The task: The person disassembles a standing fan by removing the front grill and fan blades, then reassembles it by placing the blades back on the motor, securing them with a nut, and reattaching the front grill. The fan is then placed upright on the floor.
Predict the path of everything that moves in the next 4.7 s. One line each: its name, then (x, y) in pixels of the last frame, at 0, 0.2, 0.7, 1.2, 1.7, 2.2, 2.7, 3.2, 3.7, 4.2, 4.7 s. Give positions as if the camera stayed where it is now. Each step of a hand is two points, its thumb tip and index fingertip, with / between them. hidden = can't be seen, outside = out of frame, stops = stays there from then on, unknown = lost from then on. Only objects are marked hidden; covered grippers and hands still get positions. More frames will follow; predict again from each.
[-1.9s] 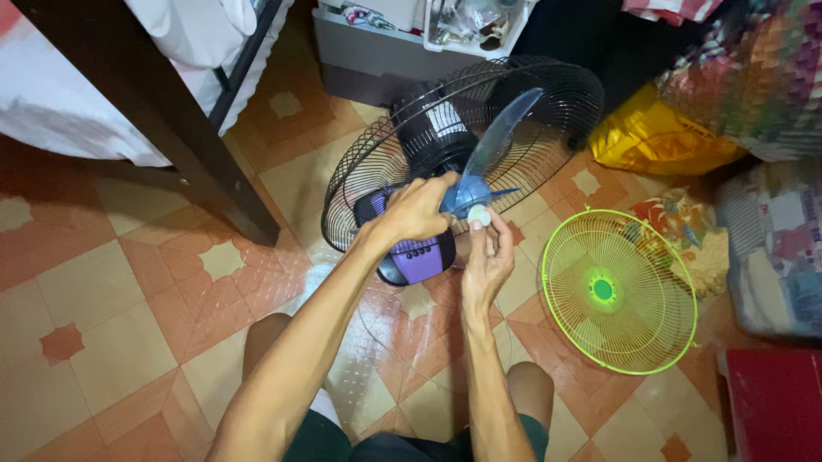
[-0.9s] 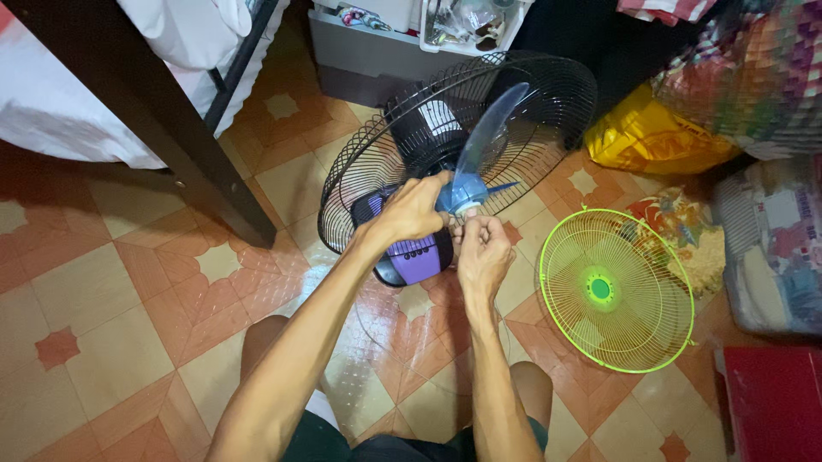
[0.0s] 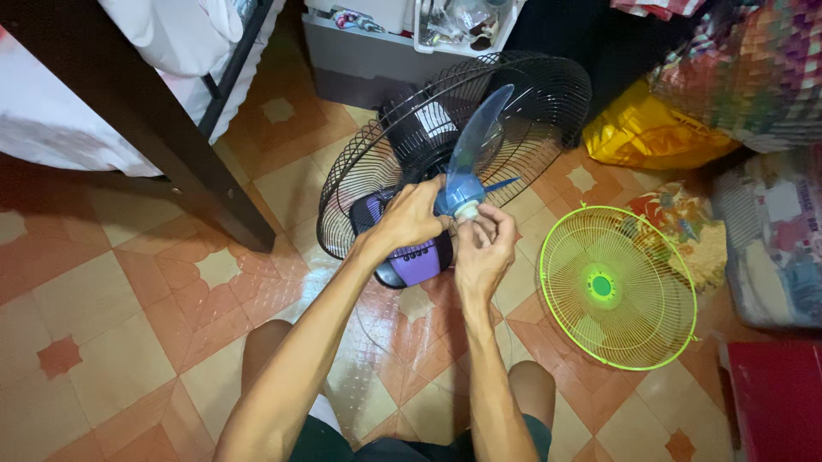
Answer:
left hand: (443, 222)/(443, 183) (442, 223)/(443, 186) (443, 225)/(442, 185) (442, 226)/(444, 190) (440, 227)/(443, 192) stops
right hand: (466, 216)/(481, 208) (467, 215)/(475, 215) (463, 219)/(474, 212) (473, 216)/(486, 215) (465, 221)/(463, 225) (464, 220)/(481, 218) (459, 222)/(465, 218) (469, 216)/(468, 223) (457, 227)/(466, 224) (469, 221)/(455, 232) (475, 216)/(464, 228)

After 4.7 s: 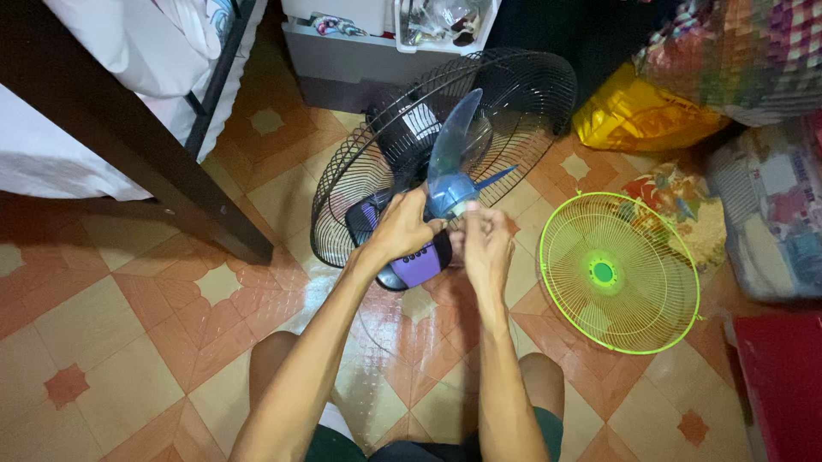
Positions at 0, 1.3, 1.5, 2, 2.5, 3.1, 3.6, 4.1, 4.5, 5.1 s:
black and purple electric fan: (424, 163) (418, 162) (414, 159) (417, 157) (413, 158) (418, 160) (417, 163) (417, 161) (413, 163) (389, 187)
white blade nut: (462, 208) (455, 208) (455, 205) (459, 206) (454, 207) (454, 205) (453, 208) (455, 206) (455, 213) (451, 226)
translucent blue fan blades: (451, 189) (448, 187) (444, 185) (450, 188) (446, 189) (443, 188) (441, 190) (444, 189) (444, 196) (442, 204)
left hand: (438, 223)/(439, 191) (432, 221)/(434, 189) (434, 220)/(434, 194) (431, 222)/(435, 212) (427, 219)/(433, 207) (429, 221)/(437, 204) (428, 223)/(436, 205) (431, 223)/(434, 211) (430, 226)/(434, 208) (474, 315)/(472, 283)
right hand: (475, 207)/(465, 220) (457, 203)/(456, 214) (454, 208)/(460, 211) (464, 199)/(445, 220) (454, 202)/(446, 217) (466, 199)/(451, 217) (455, 206)/(459, 214) (459, 200)/(445, 221) (450, 214)/(457, 222) (544, 310)/(542, 303)

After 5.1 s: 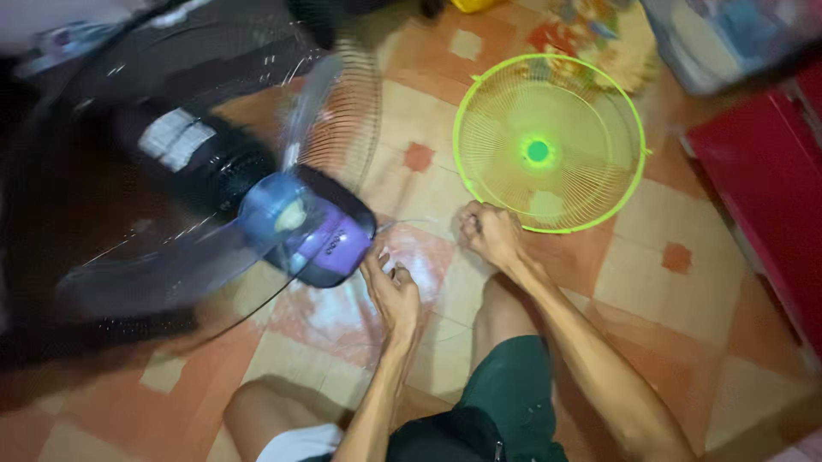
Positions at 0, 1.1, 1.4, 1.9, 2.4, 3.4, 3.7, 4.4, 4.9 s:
black and purple electric fan: (231, 186) (231, 186) (231, 186) (231, 186) (231, 186) (231, 186) (231, 186) (231, 186) (244, 151)
lime green front grill: (548, 144) (553, 138) (541, 138) (526, 177) (484, 138) (283, 150) (254, 143) (273, 159) (271, 162)
left hand: (399, 270)/(380, 241) (491, 205)/(504, 187) (523, 174)/(533, 167) (441, 115)/(443, 134) (291, 197)/(314, 188) outside outside outside outside
right hand: (469, 222)/(465, 216) (590, 211)/(576, 216) (628, 190)/(590, 193) (616, 215)/(586, 199) (599, 200)/(561, 187) (441, 164)/(412, 163) (410, 154)/(387, 155) (413, 176)/(392, 175) (406, 171)/(381, 176)

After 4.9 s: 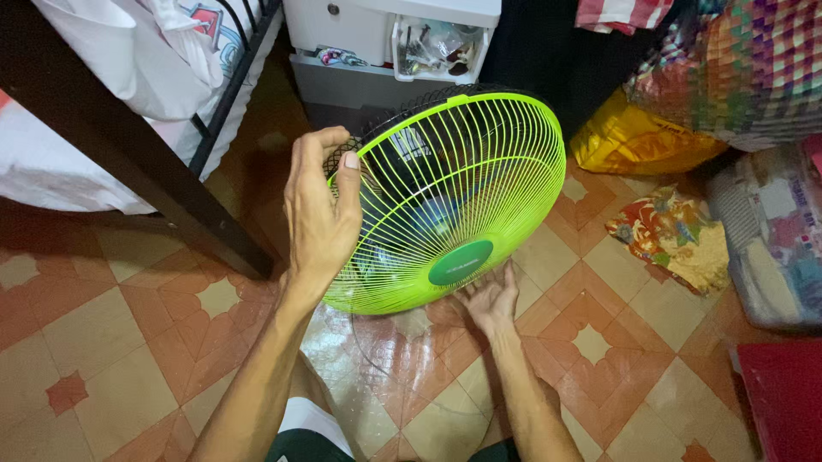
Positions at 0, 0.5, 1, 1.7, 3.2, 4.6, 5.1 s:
black and purple electric fan: (421, 186) (447, 202) (457, 212) (451, 207) (451, 207) (451, 207) (454, 196)
lime green front grill: (439, 203) (451, 199) (440, 209) (457, 189) (476, 195) (413, 197) (431, 197)
translucent blue fan blades: (430, 228) (433, 235) (436, 242) (456, 219) (456, 219) hidden (431, 223)
left hand: (347, 153)/(341, 134) (361, 160)/(349, 142) (344, 162)/(338, 146) (282, 204)/(297, 212) (296, 202)/(295, 207) (413, 148)/(397, 122) (428, 135)/(413, 115)
right hand: (510, 262)/(480, 256) (554, 238)/(534, 231) (544, 263)/(517, 257) (543, 253)/(514, 251) (566, 245)/(550, 245) (589, 229)/(568, 217) (588, 195)/(576, 199)

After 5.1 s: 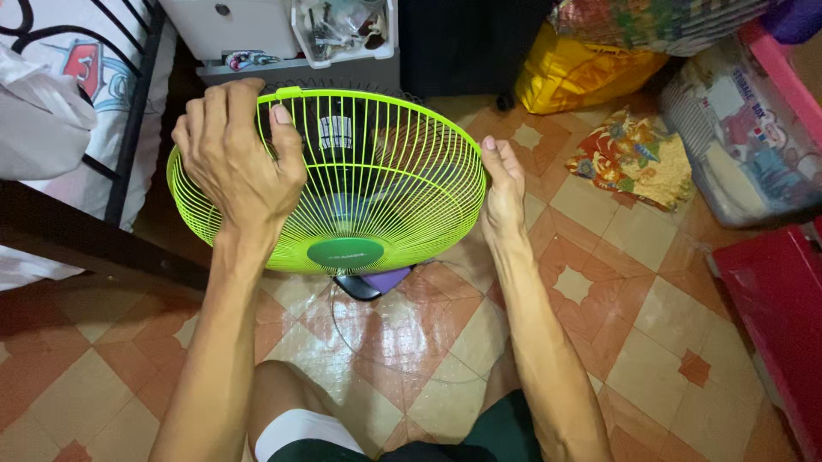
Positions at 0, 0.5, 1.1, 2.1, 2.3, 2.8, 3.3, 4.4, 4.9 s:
black and purple electric fan: (340, 176) (337, 178) (332, 183) (343, 176) (343, 176) (345, 179) (347, 162) (340, 152) (367, 175)
lime green front grill: (329, 181) (326, 183) (321, 188) (349, 178) (349, 178) (346, 180) (352, 158) (347, 147) (359, 171)
translucent blue fan blades: (342, 208) (341, 209) (334, 216) hidden hidden hidden (354, 189) (332, 180) (362, 191)
left hand: (277, 116)/(261, 98) (277, 117)/(259, 100) (271, 122)/(255, 103) (319, 115)/(281, 95) (315, 116)/(278, 95) (323, 111)/(282, 87) (198, 239)/(208, 244) (288, 238)/(301, 236) (347, 275)/(357, 276)
right hand: (489, 143)/(480, 150) (507, 149)/(498, 159) (478, 156)/(451, 153) (441, 238)/(429, 238) (448, 237)/(439, 234) (461, 236)/(441, 237) (522, 167)/(517, 160) (382, 94)/(405, 58) (545, 129)/(540, 124)

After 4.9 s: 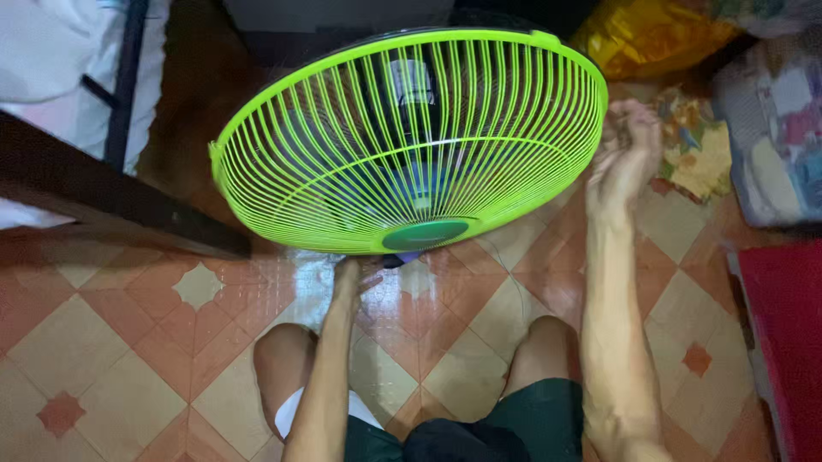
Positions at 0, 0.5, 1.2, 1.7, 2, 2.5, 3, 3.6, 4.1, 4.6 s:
black and purple electric fan: (415, 148) (415, 148) (415, 148) (414, 135) (395, 165) (404, 158) outside outside outside outside
lime green front grill: (411, 142) (411, 142) (411, 142) (415, 148) (393, 186) (383, 182) outside outside outside outside
translucent blue fan blades: (421, 186) (421, 186) (399, 181) (384, 177) (375, 175) (340, 146) outside hidden hidden hidden
left hand: (362, 252)/(372, 252) (414, 294)/(417, 293) (277, 278)/(292, 270) (273, 208)/(290, 202) (255, 219)/(284, 221) (203, 166)/(254, 172) unknown
right hand: (632, 122)/(627, 115) (467, 298)/(477, 289) (311, 288)/(286, 261) (355, 18)/(402, 60) (346, 27)/(368, 103) outside/(340, 43) unknown

